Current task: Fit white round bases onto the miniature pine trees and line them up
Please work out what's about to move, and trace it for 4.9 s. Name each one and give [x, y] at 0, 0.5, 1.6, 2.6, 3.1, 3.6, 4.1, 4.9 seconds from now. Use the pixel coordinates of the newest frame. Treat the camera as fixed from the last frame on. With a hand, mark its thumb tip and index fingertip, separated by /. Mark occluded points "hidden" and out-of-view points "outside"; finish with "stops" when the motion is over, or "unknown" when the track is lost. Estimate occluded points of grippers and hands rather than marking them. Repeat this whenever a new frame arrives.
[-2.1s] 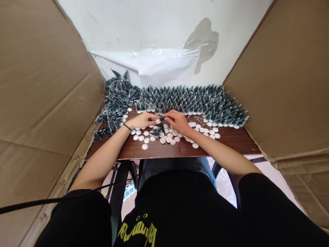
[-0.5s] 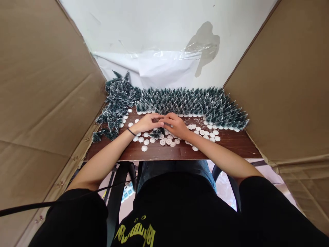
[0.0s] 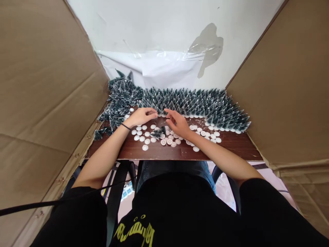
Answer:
miniature frosted pine tree: [162, 130] [162, 130] [164, 129] [165, 121] [165, 121] [166, 120] [167, 118] [169, 117]
white round base: hidden hidden hidden [157, 128] [159, 127] [160, 122] [161, 120] [162, 119]
left hand: [157, 115]/[157, 115] [154, 109]/[151, 116] [153, 116]/[152, 120] [157, 130]/[159, 129] [159, 128]/[160, 127] [160, 124]/[163, 122] [163, 121]/[164, 119] [162, 120]/[166, 117]
right hand: [167, 119]/[162, 110] [168, 119]/[161, 113] [163, 129]/[161, 127] [167, 120]/[164, 118] [167, 119]/[164, 117] [167, 120]/[165, 119] [169, 118]/[170, 118] [168, 118]/[165, 115]

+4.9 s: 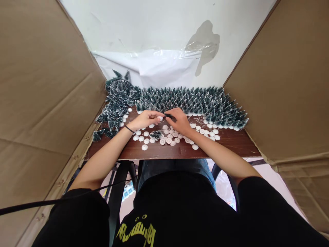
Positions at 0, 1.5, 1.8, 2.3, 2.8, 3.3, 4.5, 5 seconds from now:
miniature frosted pine tree: [167, 116] [166, 115] [166, 116] [162, 118] [153, 111] [147, 111] [147, 109] hidden
white round base: [160, 119] [161, 120] [162, 119] [157, 117] [151, 114] [147, 116] [148, 115] hidden
miniature frosted pine tree: [157, 134] [157, 134] [157, 134] [157, 134] [157, 134] [157, 134] [157, 131] [161, 125]
miniature frosted pine tree: hidden hidden hidden hidden hidden [154, 136] [155, 133] [160, 126]
left hand: [161, 120]/[164, 117] [162, 121]/[163, 118] [163, 120]/[164, 117] [165, 120]/[166, 116] [151, 111]/[154, 109] [149, 111]/[147, 113] [148, 106]/[140, 112] [159, 127]/[153, 126]
right hand: [166, 117]/[164, 114] [166, 116]/[165, 114] [165, 117]/[164, 114] [163, 120]/[160, 120] [165, 116]/[163, 106] [164, 119]/[160, 117] [161, 129]/[155, 129] [165, 120]/[162, 122]

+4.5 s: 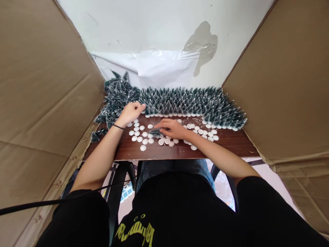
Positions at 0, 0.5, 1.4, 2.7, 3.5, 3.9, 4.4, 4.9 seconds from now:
miniature frosted pine tree: [156, 132] [160, 125] [160, 118] [166, 119] [167, 112] stops
miniature frosted pine tree: [154, 133] [159, 127] [159, 124] hidden [157, 124] stops
left hand: [146, 106]/[139, 113] [158, 128]/[152, 126] [157, 118]/[155, 120] [157, 136]/[160, 134] [162, 117]/[162, 116] [161, 115]/[164, 110] [162, 117]/[164, 107] [163, 117]/[165, 106]
right hand: [160, 129]/[154, 129] [163, 121]/[161, 122] [163, 126]/[157, 113] [165, 120]/[159, 116] [168, 113]/[168, 110] stops

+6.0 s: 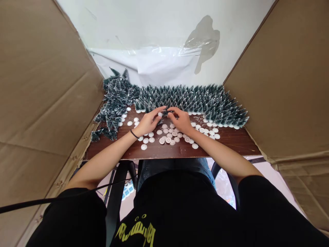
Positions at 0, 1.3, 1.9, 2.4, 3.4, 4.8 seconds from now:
miniature frosted pine tree: [166, 113] [161, 115] [141, 109] [140, 109] [139, 107] hidden
white round base: [160, 115] hidden [141, 114] [141, 116] [138, 114] hidden
left hand: [163, 116]/[165, 107] [166, 120]/[167, 110] [142, 112]/[140, 113] [142, 104]/[138, 109] [139, 101]/[139, 105] [143, 124]/[143, 122]
right hand: [168, 113]/[165, 111] [164, 118]/[160, 117] [163, 121]/[157, 120] [161, 127]/[153, 123] [163, 123]/[159, 119] [163, 123]/[161, 123]

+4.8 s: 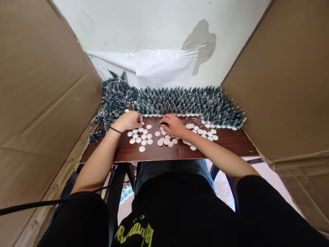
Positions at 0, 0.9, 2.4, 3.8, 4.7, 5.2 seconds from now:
miniature frosted pine tree: [163, 123] [163, 116] [161, 120] [133, 110] stops
white round base: [141, 123] [156, 123] [157, 120] [134, 116] stops
left hand: [141, 126]/[141, 124] [157, 124]/[160, 122] [159, 123]/[162, 117] [137, 111]/[135, 111] [127, 101]/[126, 100] [123, 110]/[115, 99]
right hand: [162, 125]/[159, 124] [166, 115]/[165, 114] [162, 121]/[160, 119] [161, 122]/[158, 125] stops

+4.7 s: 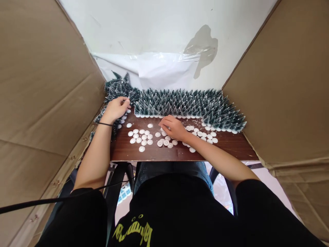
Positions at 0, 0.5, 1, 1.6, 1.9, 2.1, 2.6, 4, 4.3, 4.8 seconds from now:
bunch of miniature pine trees: hidden [111, 101] [105, 96] [164, 108] [169, 116] [169, 117] [167, 118] [169, 125] [169, 127] hidden
left hand: [129, 101]/[128, 100] [125, 110]/[117, 99] [112, 97]/[107, 91] [163, 108]/[163, 102] [175, 117]/[175, 112] [175, 119]/[174, 114] [173, 118]/[174, 116] [176, 128]/[176, 127] stops
right hand: [161, 125]/[158, 128] [162, 124]/[159, 127] [162, 124]/[160, 127] [171, 112]/[170, 94] [177, 118]/[170, 113] [178, 119]/[170, 116] [182, 116]/[176, 113] [181, 116]/[180, 116] [180, 117]/[177, 116] [186, 117]/[183, 119]

